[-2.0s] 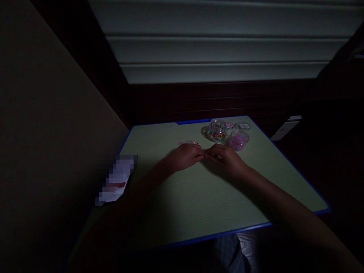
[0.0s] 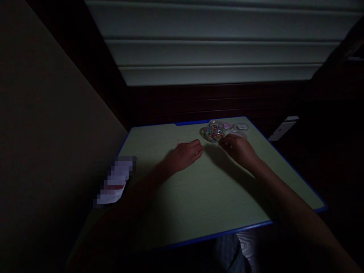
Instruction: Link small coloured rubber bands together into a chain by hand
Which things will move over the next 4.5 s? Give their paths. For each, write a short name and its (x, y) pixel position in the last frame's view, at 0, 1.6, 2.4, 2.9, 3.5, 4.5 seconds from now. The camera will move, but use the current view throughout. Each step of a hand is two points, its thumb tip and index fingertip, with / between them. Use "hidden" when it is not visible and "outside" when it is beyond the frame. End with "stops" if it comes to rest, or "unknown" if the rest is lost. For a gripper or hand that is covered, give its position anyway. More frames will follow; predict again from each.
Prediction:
left hand: (202, 152)/(201, 152) (193, 141)/(193, 143) (195, 147)/(197, 148) (184, 151)/(183, 154) (183, 149)/(182, 151) (197, 151)/(198, 153)
right hand: (223, 144)/(219, 145) (219, 145)/(215, 142) (234, 138)/(233, 140) (243, 135)/(240, 132) (232, 137)/(229, 136) (218, 146)/(216, 147)

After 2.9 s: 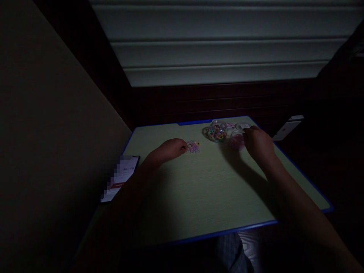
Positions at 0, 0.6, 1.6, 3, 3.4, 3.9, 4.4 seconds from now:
small pink rubber band: hidden hidden hidden hidden hidden (195, 146) (206, 150)
left hand: (186, 150)/(186, 154) (185, 148)/(185, 150) (200, 150)/(201, 152) (190, 149)/(189, 151) (191, 149)/(189, 151) (194, 147)/(193, 149) (204, 152)/(206, 153)
right hand: (246, 135)/(243, 132) (235, 136)/(232, 135) (221, 145)/(219, 146) (238, 136)/(238, 137) (238, 136)/(238, 138) (235, 137)/(234, 139) (214, 152)/(208, 146)

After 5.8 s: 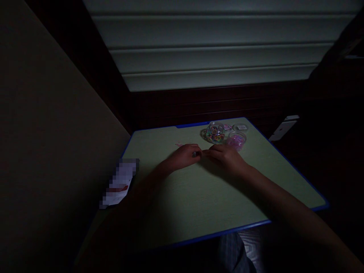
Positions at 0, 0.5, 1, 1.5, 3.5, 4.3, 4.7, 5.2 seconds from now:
small pink rubber band: hidden hidden hidden hidden hidden (181, 147) (186, 146) (202, 152)
left hand: (199, 156)/(203, 157) (202, 157)/(204, 158) (187, 151)/(188, 153) (184, 148)/(186, 149) (197, 141)/(198, 141) (177, 146)/(177, 148) (185, 146)/(185, 147) (200, 153)/(202, 155)
right hand: (209, 158)/(203, 154) (216, 152)/(212, 151) (242, 136)/(240, 137) (239, 137)/(238, 139) (229, 139)/(228, 139) (237, 134)/(235, 131) (226, 141)/(224, 138) (209, 156)/(204, 151)

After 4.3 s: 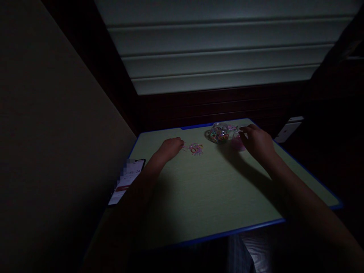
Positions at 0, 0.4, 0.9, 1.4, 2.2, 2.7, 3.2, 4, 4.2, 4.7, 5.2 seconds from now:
small pink rubber band: (185, 147) (191, 146) (207, 150) (232, 136) hidden hidden hidden hidden hidden hidden hidden
left hand: (182, 146)/(182, 148) (190, 146)/(190, 147) (206, 152)/(208, 154) (205, 150)/(207, 151) (206, 150)/(208, 153) (209, 154)/(211, 156) (209, 153)/(211, 154) (179, 142)/(179, 144) (179, 144)/(181, 144) (178, 144)/(180, 144) (191, 139)/(191, 140)
right hand: (242, 133)/(240, 130) (231, 139)/(229, 137) (214, 155)/(210, 150) (234, 138)/(231, 138) (219, 149)/(216, 143) (216, 156)/(212, 153) (222, 147)/(220, 145) (249, 133)/(249, 136) (247, 133)/(247, 135) (245, 133)/(244, 135) (236, 137)/(235, 136)

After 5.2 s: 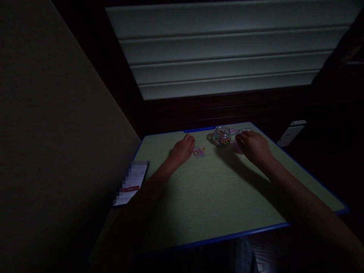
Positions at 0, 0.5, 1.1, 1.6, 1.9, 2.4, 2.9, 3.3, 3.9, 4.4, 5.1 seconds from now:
left hand: (194, 142)/(194, 143) (209, 149)/(210, 149) (210, 152)/(210, 152) (195, 148)/(194, 149) (188, 146)/(186, 149) (185, 152)/(185, 154) (187, 151)/(187, 154) (203, 152)/(204, 154) (209, 156)/(209, 158) (202, 152)/(202, 154) (186, 149)/(186, 151)
right hand: (238, 140)/(237, 140) (220, 154)/(218, 149) (228, 146)/(226, 147) (252, 137)/(252, 140) (252, 136)/(252, 139) (250, 137)/(249, 139) (244, 138)/(244, 140) (223, 152)/(220, 150) (220, 156)/(217, 157) (242, 139)/(242, 142) (249, 137)/(249, 139)

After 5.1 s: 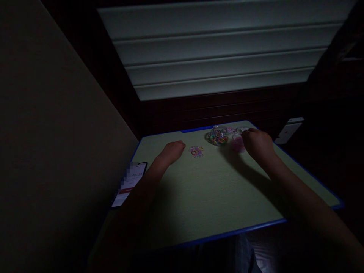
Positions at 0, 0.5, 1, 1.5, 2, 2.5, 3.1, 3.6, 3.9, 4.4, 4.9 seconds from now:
left hand: (184, 149)/(184, 151) (183, 149)/(184, 151) (200, 149)/(199, 149) (208, 152)/(207, 153) (208, 153)/(207, 153) (209, 154)/(207, 154) (196, 148)/(196, 150) (184, 148)/(184, 151) (189, 150)/(188, 153) stops
right hand: (246, 136)/(246, 138) (243, 136)/(245, 139) (224, 147)/(223, 146) (218, 154)/(216, 152) (216, 157)/(214, 151) (219, 152)/(218, 154) (248, 135)/(248, 138) (245, 135)/(244, 137) (242, 136)/(242, 138) stops

